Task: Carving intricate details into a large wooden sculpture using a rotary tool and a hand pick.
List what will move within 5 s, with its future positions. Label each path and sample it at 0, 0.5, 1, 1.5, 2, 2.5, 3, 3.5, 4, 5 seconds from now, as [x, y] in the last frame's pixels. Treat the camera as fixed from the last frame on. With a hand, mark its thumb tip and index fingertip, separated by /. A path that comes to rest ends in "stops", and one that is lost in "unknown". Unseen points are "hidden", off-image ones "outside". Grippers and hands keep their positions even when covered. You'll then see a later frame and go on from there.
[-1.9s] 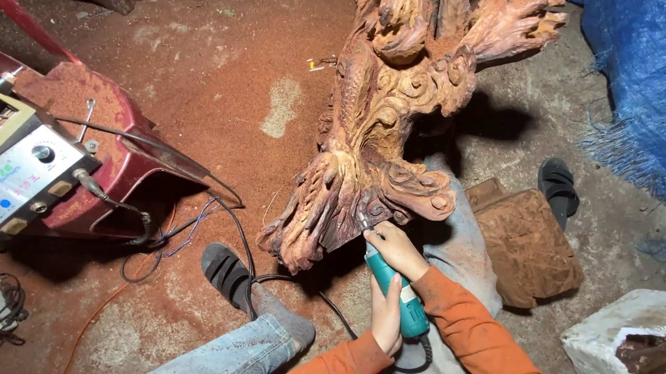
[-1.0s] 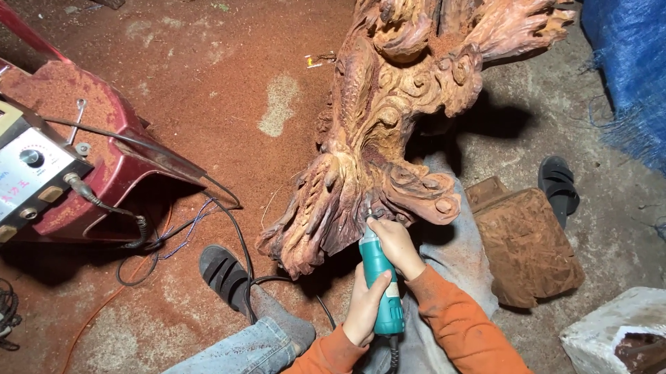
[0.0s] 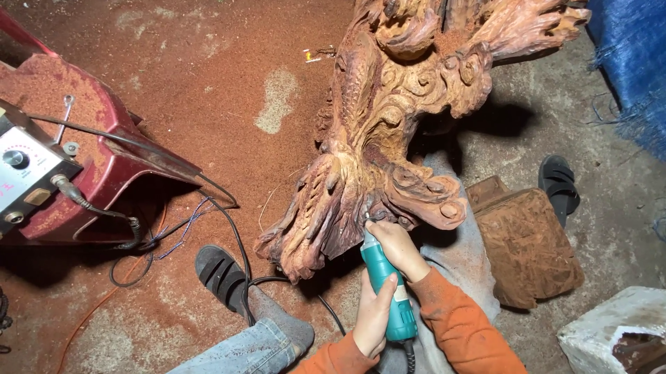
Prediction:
teal rotary grinder: [388, 288] [375, 291] [321, 280] [322, 274] [315, 276] [314, 282] [318, 300] [372, 290] [381, 286] [387, 288]
left hand: [393, 277]/[388, 267] [384, 288]/[369, 265] [346, 291]/[324, 232] [348, 285]/[325, 230] [340, 285]/[321, 231] [337, 290]/[320, 237] [348, 312]/[313, 250] [391, 303]/[348, 256] [401, 295]/[352, 253] [409, 295]/[355, 262]
right hand: [371, 225]/[372, 241] [367, 224]/[368, 242] [344, 216]/[327, 226] [344, 214]/[325, 227] [337, 217]/[321, 231] [337, 221]/[322, 236] [335, 233]/[318, 252] [363, 226]/[350, 236] [360, 225]/[351, 238] [355, 232]/[348, 246]

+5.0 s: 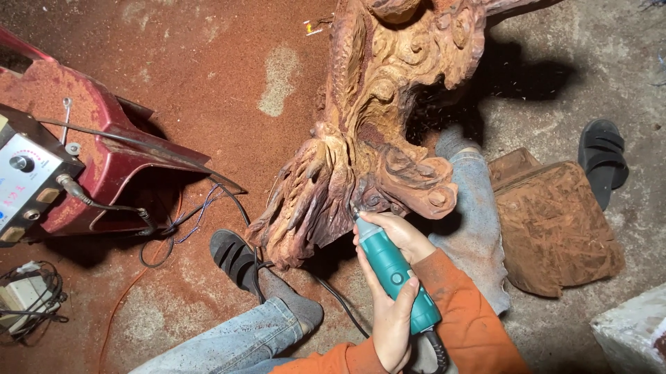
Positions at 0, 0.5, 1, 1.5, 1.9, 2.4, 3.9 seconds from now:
teal rotary grinder: [395, 274] [390, 286] [374, 308] [368, 313] [385, 308] [369, 312] [157, 322]
left hand: [414, 284]/[360, 247] [412, 303]/[357, 259] outside/[378, 311] outside/[371, 318] outside/[383, 357] outside/[372, 373] [176, 322]/[146, 327]
right hand: [363, 213]/[357, 229] [368, 221]/[362, 239] [371, 240]/[357, 252] [359, 240]/[346, 253] [390, 230]/[374, 244] [382, 236]/[365, 249] [355, 278]/[351, 259]

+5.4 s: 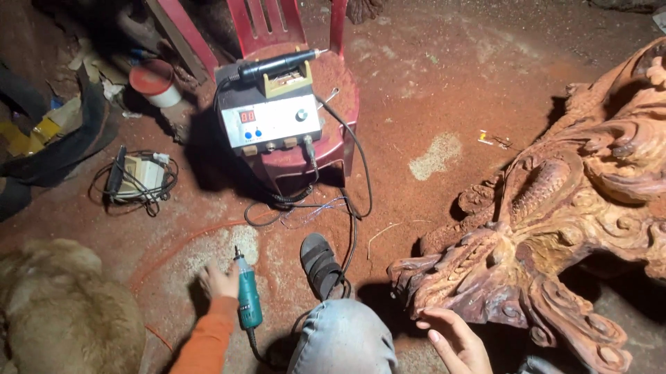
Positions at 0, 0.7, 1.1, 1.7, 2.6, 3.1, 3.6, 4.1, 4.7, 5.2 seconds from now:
slim black rotary handpiece: [277, 64] [290, 57] [363, 118] [527, 352] [521, 308] [490, 315] [457, 339] [414, 310] [418, 307] [431, 302]
small metal carving bit: [324, 51] [324, 46] [425, 97] hidden hidden [534, 287] hidden hidden hidden hidden
left hand: [238, 264]/[213, 256] [272, 63]/[268, 56] [357, 132]/[356, 109] outside [509, 317]/[495, 315] [567, 321]/[570, 283] [493, 299]/[496, 304] [367, 107]/[371, 102] [280, 54]/[278, 56] [300, 38]/[302, 36]
right hand: [432, 337]/[426, 315] [426, 312]/[418, 293] [461, 304]/[452, 283] [560, 373]/outside [532, 297]/[529, 313] [494, 303]/[487, 289] [435, 315]/[451, 329] [396, 319]/[405, 318] [397, 318]/[400, 309] [411, 307]/[424, 310]

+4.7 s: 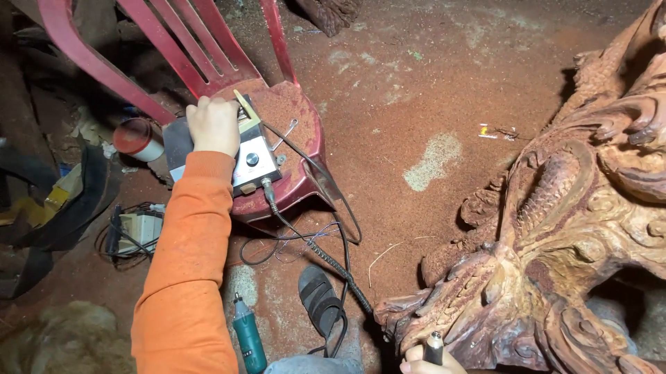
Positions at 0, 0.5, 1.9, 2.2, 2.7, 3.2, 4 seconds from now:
slim black rotary handpiece: [433, 355] [437, 359] outside outside outside outside outside
left hand: [229, 110]/[230, 111] [231, 97]/[231, 94] outside outside outside outside/[474, 372] unknown
right hand: [409, 370]/[411, 360] [410, 369]/[426, 373] outside outside outside outside outside

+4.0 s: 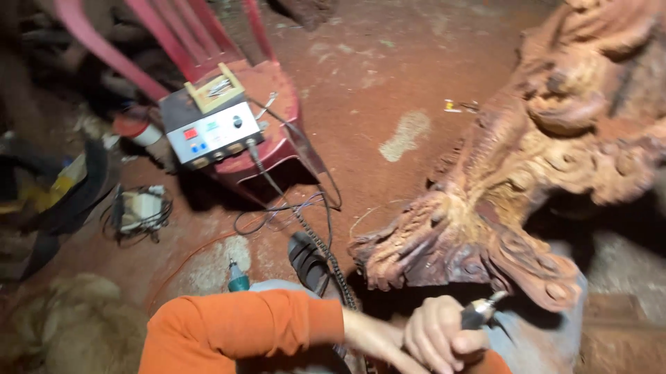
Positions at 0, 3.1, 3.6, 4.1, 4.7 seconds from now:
slim black rotary handpiece: [458, 324] [484, 353] [479, 351] outside [483, 364]
small metal carving bit: [499, 296] [494, 308] [484, 319] [489, 352] [471, 298]
right hand: [452, 321]/[462, 333] [468, 332]/[476, 345] [468, 339]/[466, 341] [470, 343]/[467, 345] [472, 317]/[473, 333]

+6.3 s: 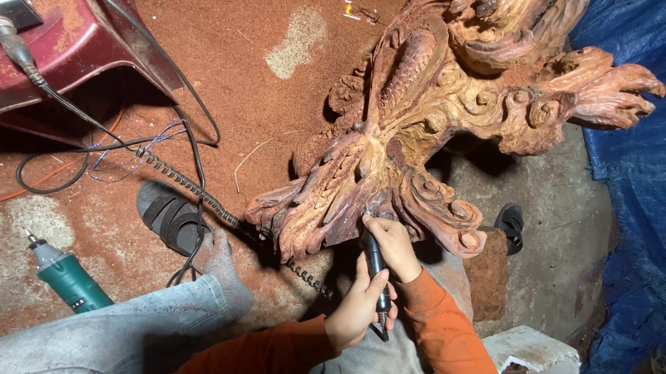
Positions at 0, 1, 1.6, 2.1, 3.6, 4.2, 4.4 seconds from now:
slim black rotary handpiece: [376, 266] [371, 259] [364, 267] [350, 251] [362, 235] stops
small metal carving bit: [367, 209] hidden hidden hidden [376, 183] [365, 184] [367, 182]
left hand: [383, 272]/[377, 248] [377, 264]/[379, 253] [371, 275]/[369, 256] [355, 257]/[357, 247] [368, 249]/[357, 221] [368, 252]/[360, 226] [371, 251]/[368, 232]
right hand: [367, 218]/[369, 244] [373, 211]/[375, 239] [364, 220]/[363, 245] [367, 209]/[361, 233] [373, 196]/[362, 222] [365, 198]/[362, 223] [365, 197]/[363, 223]

